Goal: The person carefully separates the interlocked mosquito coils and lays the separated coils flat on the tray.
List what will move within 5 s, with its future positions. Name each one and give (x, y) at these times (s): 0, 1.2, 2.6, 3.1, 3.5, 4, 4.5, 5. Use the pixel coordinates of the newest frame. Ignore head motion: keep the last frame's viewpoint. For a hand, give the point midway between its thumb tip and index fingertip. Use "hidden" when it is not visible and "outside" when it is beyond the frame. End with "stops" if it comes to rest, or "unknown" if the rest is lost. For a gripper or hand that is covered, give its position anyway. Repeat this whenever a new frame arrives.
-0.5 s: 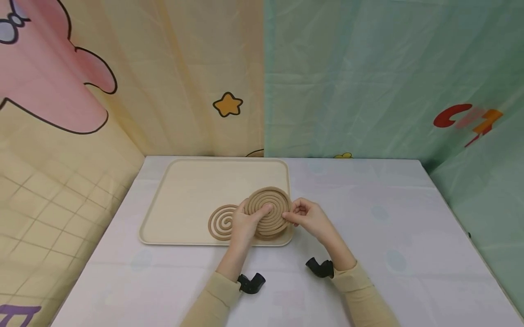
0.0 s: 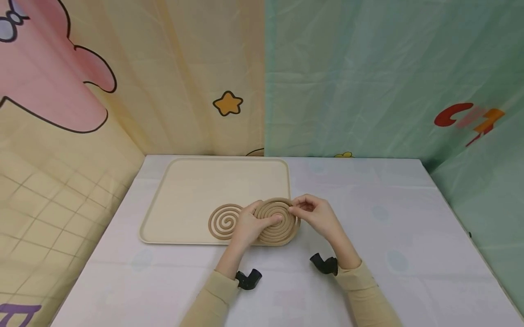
larger tan spiral mosquito coil: (277, 221) (278, 217) (281, 222) (281, 219) (282, 222) (275, 210) (276, 212) (275, 218)

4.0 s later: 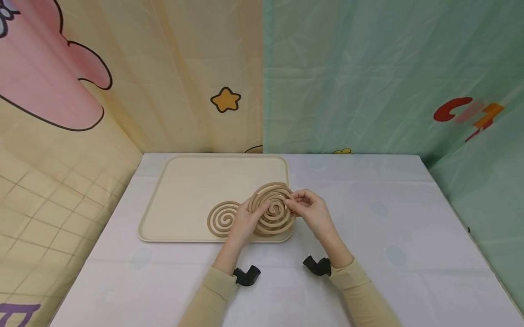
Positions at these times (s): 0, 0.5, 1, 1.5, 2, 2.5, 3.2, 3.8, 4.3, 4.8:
smaller tan spiral mosquito coil: (273, 208) (274, 210) (273, 217) (274, 217) (275, 220) (275, 210) (272, 204) (273, 201) (277, 204) (270, 199)
larger tan spiral mosquito coil: (274, 207) (274, 209) (274, 216) (276, 216) (276, 219) (276, 210) (276, 201) (283, 201) (284, 202) (287, 198)
left hand: (269, 201) (268, 202) (270, 207) (271, 205) (272, 206) (266, 200) (265, 194) (275, 195) (270, 192) (261, 193)

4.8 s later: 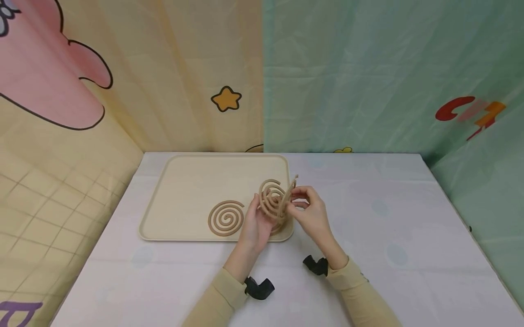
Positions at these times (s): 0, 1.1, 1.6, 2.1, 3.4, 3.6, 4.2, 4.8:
smaller tan spiral mosquito coil: (271, 198) (268, 196) (248, 191) (233, 185) (232, 182) stops
larger tan spiral mosquito coil: (287, 197) hidden hidden (300, 183) (291, 180) (289, 181) (279, 183) (269, 178)
left hand: (262, 192) (255, 192) (230, 186) (216, 179) (216, 177) (227, 176) (261, 183) (254, 183)

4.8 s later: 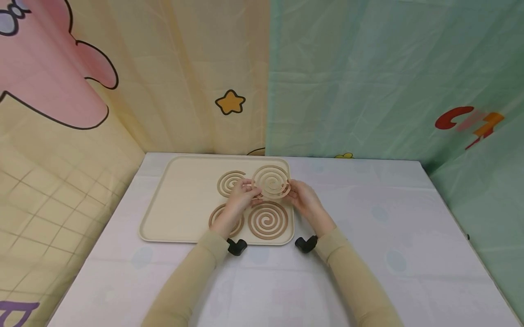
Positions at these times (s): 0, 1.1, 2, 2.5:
left hand: (256, 186) (255, 180) (225, 191) (225, 192)
right hand: (286, 181) (279, 189) (273, 193) (272, 191)

